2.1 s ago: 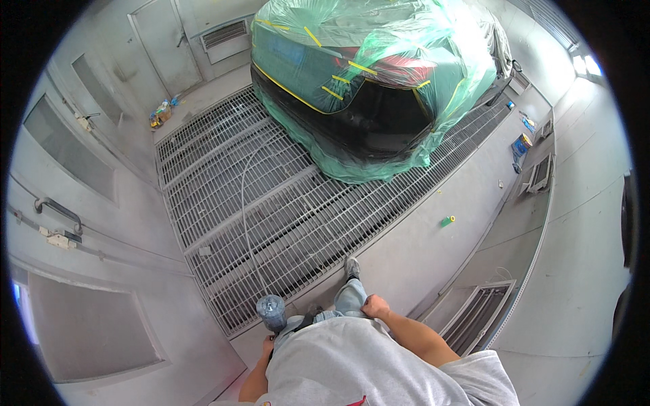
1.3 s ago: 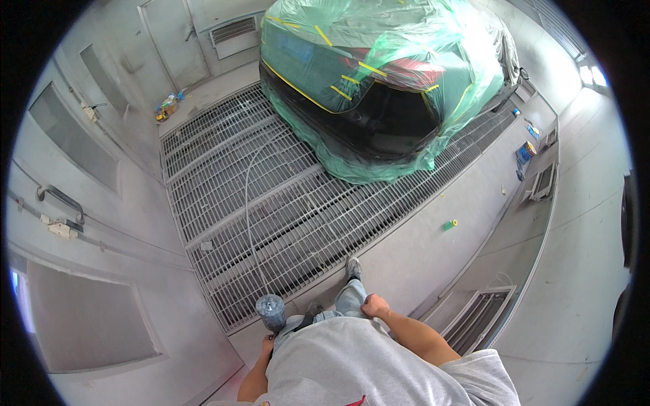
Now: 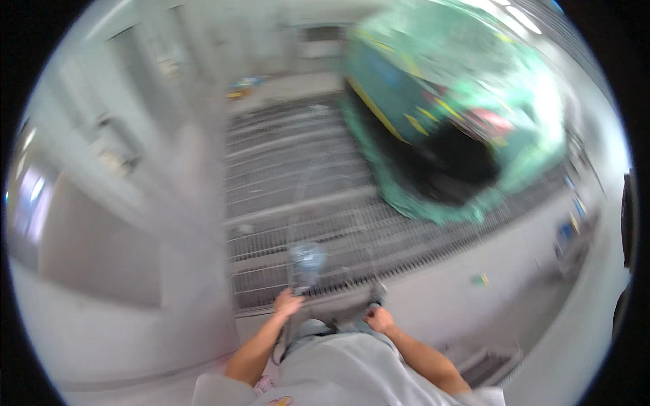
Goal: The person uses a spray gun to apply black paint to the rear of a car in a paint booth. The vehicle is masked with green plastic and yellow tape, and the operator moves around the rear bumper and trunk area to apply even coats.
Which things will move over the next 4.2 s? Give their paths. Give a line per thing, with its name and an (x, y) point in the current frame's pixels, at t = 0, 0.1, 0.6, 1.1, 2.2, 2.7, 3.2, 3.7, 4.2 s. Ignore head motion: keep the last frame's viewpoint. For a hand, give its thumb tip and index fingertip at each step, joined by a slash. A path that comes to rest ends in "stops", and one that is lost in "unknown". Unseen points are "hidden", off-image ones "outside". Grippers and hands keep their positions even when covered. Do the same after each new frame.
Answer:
spray gun with paint cup: (306, 270) (320, 246) (357, 221) (408, 162) (418, 156) (431, 166) (466, 168) (435, 206) (466, 226)
grey air hose: (291, 228) (284, 233) (259, 275) (308, 318) (313, 321) (324, 305) (387, 288) (395, 266) (396, 259)
left hand: (304, 299)/(293, 294) (320, 280)/(309, 278) (345, 248)/(328, 247) (344, 319)/(339, 318) (313, 326)/(302, 327) (320, 312)/(309, 313) (362, 316)/(351, 315) (370, 275)/(363, 273) (382, 257)/(377, 258)
right hand: (362, 319)/(367, 318) (346, 309)/(353, 298) (333, 249)/(329, 241) (402, 195)/(383, 191) (409, 196)/(402, 197) (417, 205)/(412, 199) (458, 200)/(453, 199) (432, 229)/(432, 228) (453, 236)/(453, 234)

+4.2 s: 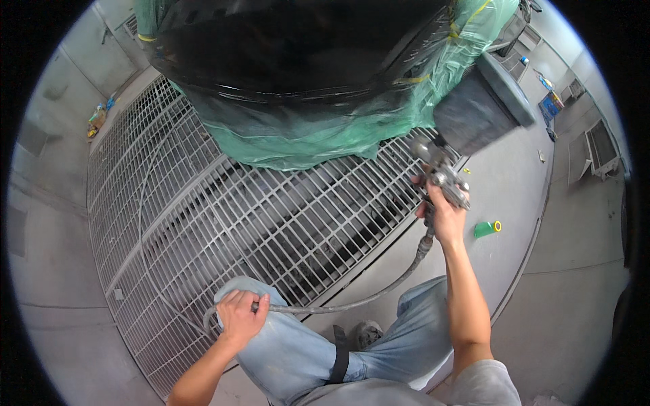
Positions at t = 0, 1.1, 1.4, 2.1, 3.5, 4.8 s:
spray gun with paint cup: (455, 137) (442, 103) (389, 96) (416, 94) (364, 54) (388, 3)
grey air hose: (284, 310) (276, 309) (267, 316) (282, 312) (284, 310) (287, 310)
left hand: (266, 297)/(254, 306) (262, 301)/(256, 305) (260, 301)/(255, 307) (271, 299)/(265, 304) (277, 291)/(271, 297) (285, 285)/(280, 290)
right hand: (429, 178)/(423, 170) (416, 139)/(413, 139) (360, 146)/(359, 147) (389, 138)/(388, 136) (343, 122)/(344, 117) (355, 80)/(360, 77)

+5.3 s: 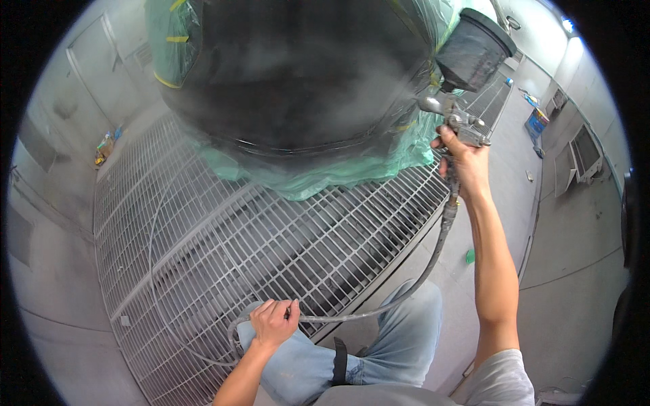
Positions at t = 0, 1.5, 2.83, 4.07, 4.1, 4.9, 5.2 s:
spray gun with paint cup: (460, 86) (406, 9) outside hidden hidden (500, 28) (509, 82)
grey air hose: (310, 319) (305, 341) (289, 350) (272, 350) (271, 350) (314, 326) (319, 330)
left hand: (294, 302)/(289, 308) (297, 316)/(292, 324) (290, 318)/(287, 324) (286, 308)/(284, 316) (286, 309)/(284, 316) (295, 302)/(290, 309) (294, 313)/(288, 320)
right hand: (441, 127)/(440, 130) (401, 36)/(401, 48) outside outside outside (482, 41)/(480, 48) (489, 99)/(487, 106)

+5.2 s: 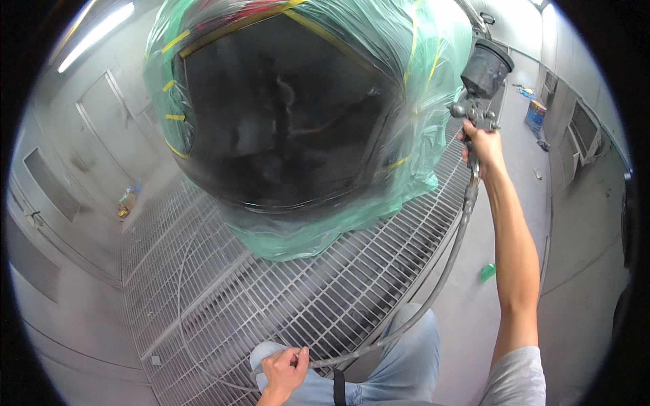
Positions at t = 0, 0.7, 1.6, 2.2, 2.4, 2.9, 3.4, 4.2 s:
spray gun with paint cup: (479, 96) (456, 194) (430, 223) (373, 271) (321, 226) outside (162, 25) outside
grey air hose: (320, 363) (374, 383) (302, 377) (232, 392) (206, 361) (158, 283) (133, 268) (139, 268)
left hand: (305, 350)/(300, 356) (459, 275)/(466, 258) (385, 300)/(384, 292) (286, 331)/(290, 316) (241, 309)/(250, 271) (182, 329)/(176, 343) (165, 292)/(168, 306) (172, 288)/(170, 298)
right hand: (464, 121)/(464, 128) (426, 248)/(426, 241) (415, 284)/(415, 279) (336, 319)/(344, 312) (290, 272)/(304, 271) (260, 11)/(277, 18) (163, 42)/(178, 45) (195, 18)/(207, 21)

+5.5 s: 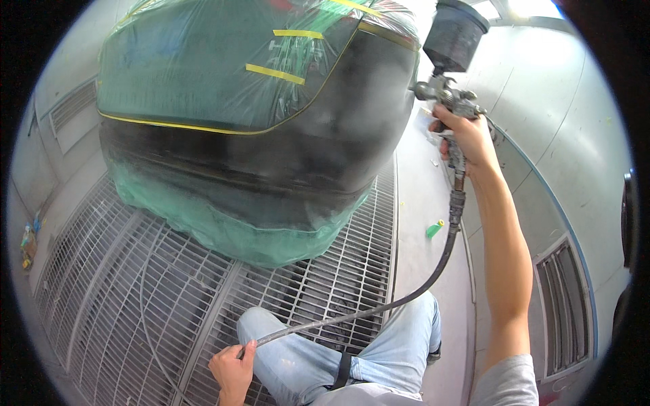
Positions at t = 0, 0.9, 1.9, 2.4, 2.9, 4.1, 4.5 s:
spray gun with paint cup: (446, 79) (473, 119) (359, 121) (468, 131) (367, 165) (363, 211) (395, 213)
grey air hose: (295, 329) (296, 324) (273, 323) (286, 318) (258, 319) (247, 314) (262, 311)
left hand: (253, 344)/(243, 350) (261, 342)/(251, 347) (240, 350)/(231, 354) (255, 338)/(245, 342) (220, 347)/(211, 352) (205, 350)/(199, 355) (210, 351)/(209, 359)
right hand: (438, 109)/(439, 117) (460, 143)/(458, 150) (348, 143)/(351, 150) (454, 156)/(452, 161) (346, 207)/(346, 211) (338, 246)/(335, 249) (376, 233)/(372, 233)

